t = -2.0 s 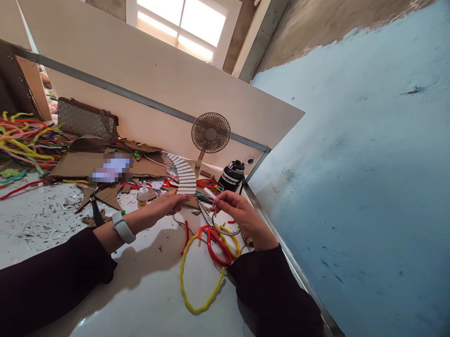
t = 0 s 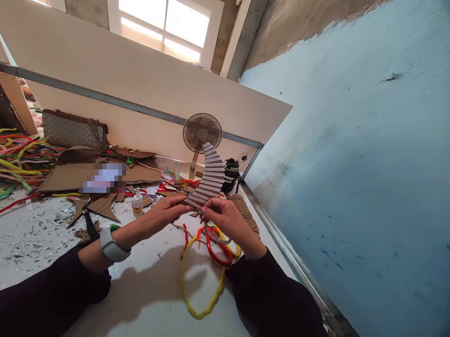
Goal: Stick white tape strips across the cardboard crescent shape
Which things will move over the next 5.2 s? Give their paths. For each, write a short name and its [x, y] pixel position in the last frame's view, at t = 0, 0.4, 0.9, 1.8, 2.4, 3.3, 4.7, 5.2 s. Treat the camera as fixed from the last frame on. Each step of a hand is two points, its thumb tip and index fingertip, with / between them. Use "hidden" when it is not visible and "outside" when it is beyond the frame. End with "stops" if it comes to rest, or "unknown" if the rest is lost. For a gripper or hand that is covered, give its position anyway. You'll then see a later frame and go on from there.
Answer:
cardboard crescent with white tape strips: [212, 176] [214, 176] [216, 176] [209, 177] [212, 178] [212, 179] [198, 195] [192, 201]
thin roll of white tape: [218, 231] [218, 231] [217, 232] [216, 230] [217, 229] [217, 226] [213, 231] [202, 223]
left hand: [192, 207]/[196, 211] [194, 207]/[198, 213] [192, 203]/[198, 210] [191, 205]/[201, 208] [193, 205]/[199, 211] [193, 204]/[189, 219] [194, 217]/[190, 228] [194, 222]/[193, 220]
right hand: [198, 208]/[203, 216] [196, 209]/[202, 217] [196, 209]/[201, 218] [199, 207]/[202, 215] [198, 205]/[205, 215] [206, 209]/[200, 202] [205, 222]/[199, 219] [203, 223]/[195, 215]

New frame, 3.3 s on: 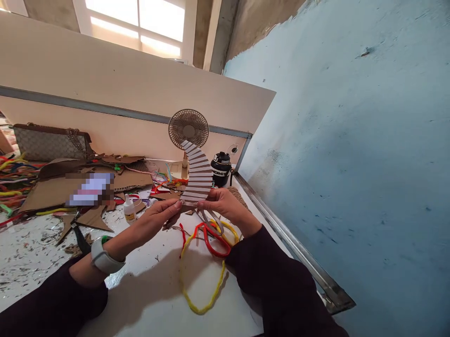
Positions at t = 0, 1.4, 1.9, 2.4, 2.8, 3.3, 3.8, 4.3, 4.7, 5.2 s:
cardboard crescent with white tape strips: [199, 175] [187, 193] [182, 200] [162, 185] [162, 181] [154, 173] [144, 169] [148, 175] [149, 175] [152, 178]
thin roll of white tape: [210, 221] [207, 226] [195, 220] [186, 215] [187, 206] hidden hidden hidden hidden [189, 217]
scissors with red and yellow handles: [215, 234] [215, 234] [215, 234] [212, 228] [215, 227] [216, 209] [193, 237] [192, 239] [192, 239] [203, 222]
left hand: [183, 203]/[181, 218] [185, 215]/[183, 227] [185, 220]/[185, 219] [179, 201]/[173, 202] [181, 201]/[177, 201] [176, 194]/[171, 197] [169, 186]/[164, 190] [175, 189]/[169, 192] stops
right hand: [195, 205]/[190, 199] [196, 218]/[191, 216] [194, 220]/[186, 213] [215, 234]/[220, 228] [223, 240]/[222, 226] [215, 206]/[213, 226] [211, 226]/[187, 252] [197, 240]/[184, 252] [185, 243]/[187, 250] [199, 220]/[200, 227]

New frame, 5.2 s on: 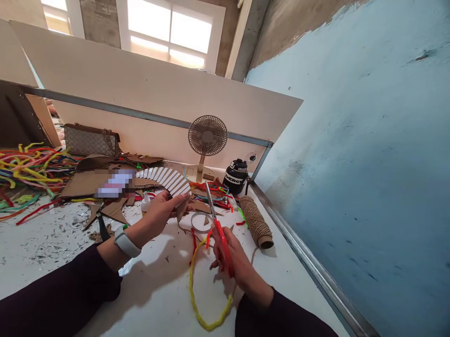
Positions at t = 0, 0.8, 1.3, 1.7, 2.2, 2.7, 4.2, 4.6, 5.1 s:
cardboard crescent with white tape strips: [171, 180] [204, 209] [209, 213] [207, 210] [194, 220] [203, 232] [187, 252] [205, 208] [195, 231]
scissors with red and yellow handles: [217, 230] [234, 232] stops
left hand: [190, 194]/[185, 194] [209, 230]/[210, 223] [214, 238]/[219, 228] [209, 236]/[216, 228] [201, 215]/[203, 213] [212, 234]/[215, 228] [197, 223]/[192, 253] [178, 202]/[196, 215] [207, 222]/[213, 222]
right hand: [212, 227]/[212, 235] [217, 229]/[209, 242] [214, 236]/[209, 242] [212, 237]/[207, 241] [209, 240]/[210, 254] [215, 228]/[214, 226] [205, 242]/[208, 229] [213, 229]/[211, 225] [196, 250]/[195, 250]

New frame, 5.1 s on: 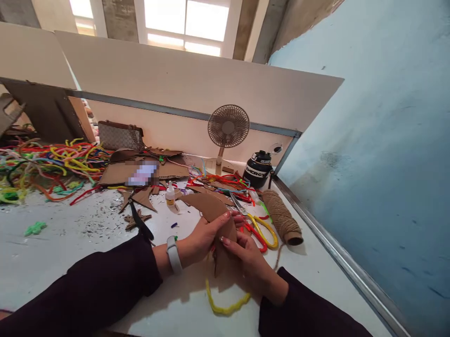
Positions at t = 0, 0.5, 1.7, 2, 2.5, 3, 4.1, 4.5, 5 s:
cardboard crescent with white tape strips: [219, 221] [220, 223] [219, 222] [218, 220] [217, 220] [221, 220] [224, 210] [216, 205] [217, 208]
left hand: [232, 212]/[238, 213] [229, 210]/[237, 215] [229, 213]/[237, 220] [227, 214]/[238, 221] [228, 212]/[238, 221] [215, 206]/[233, 213] [215, 186]/[221, 189] [207, 179]/[214, 181] [202, 176]/[210, 178]
right hand: [222, 238]/[219, 239] [225, 238]/[221, 245] [222, 240]/[219, 249] [222, 242]/[218, 252] [222, 242]/[220, 253] [223, 238]/[216, 240] [226, 236]/[219, 236] [216, 226]/[212, 229] [217, 227]/[212, 232]

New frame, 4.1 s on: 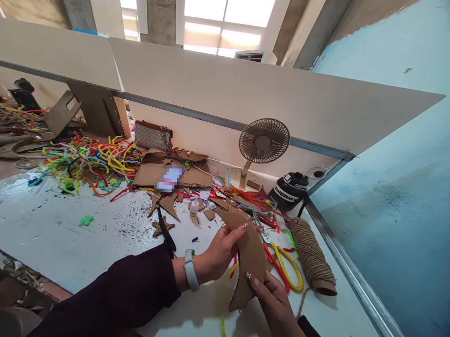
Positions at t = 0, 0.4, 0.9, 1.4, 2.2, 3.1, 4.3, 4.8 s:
cardboard crescent with white tape strips: [250, 247] [243, 241] [243, 243] [240, 244] [243, 244] [258, 231] [246, 252] [249, 252]
left hand: [246, 224]/[250, 223] [238, 213]/[243, 213] [232, 207]/[239, 207] [228, 202]/[234, 204] [219, 199]/[232, 203] [229, 202]/[234, 209] [236, 256]/[242, 232] [238, 246]/[245, 235]
right hand: [250, 276]/[240, 269] [241, 265]/[234, 262] [241, 265]/[234, 264] [239, 265]/[234, 269] [243, 267]/[235, 263] [266, 246]/[260, 246] [241, 263]/[250, 238] [245, 260]/[255, 236]

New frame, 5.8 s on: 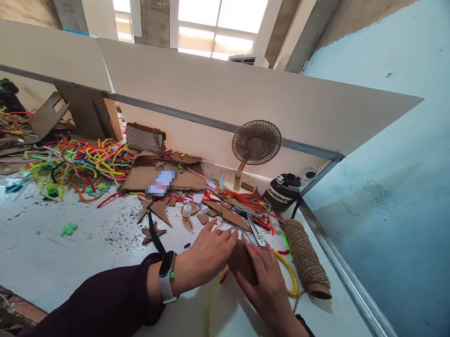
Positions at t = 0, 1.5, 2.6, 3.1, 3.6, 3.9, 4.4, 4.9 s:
cardboard crescent with white tape strips: [241, 256] [236, 248] [240, 237] [226, 225] [214, 220] [217, 227] [218, 239] [215, 243]
scissors with red and yellow handles: [279, 260] [279, 260] [279, 260] [279, 260] [279, 260] [272, 252] stops
looped yellow pipe cleaner: [209, 322] [209, 322] [209, 322] [209, 322] [218, 281] [253, 233] stops
left hand: [229, 256]/[239, 234] [220, 253]/[225, 232] [221, 242]/[223, 224] [206, 235]/[204, 213] [198, 231]/[196, 212] [202, 240]/[201, 219] [192, 243]/[197, 217] [198, 227]/[203, 250]
right hand: [239, 266]/[246, 241] [237, 263]/[246, 238] [243, 258]/[254, 234] [240, 293]/[268, 256] outside/[188, 326] [227, 269]/[222, 245] [244, 243]/[222, 254] [240, 244]/[224, 261]

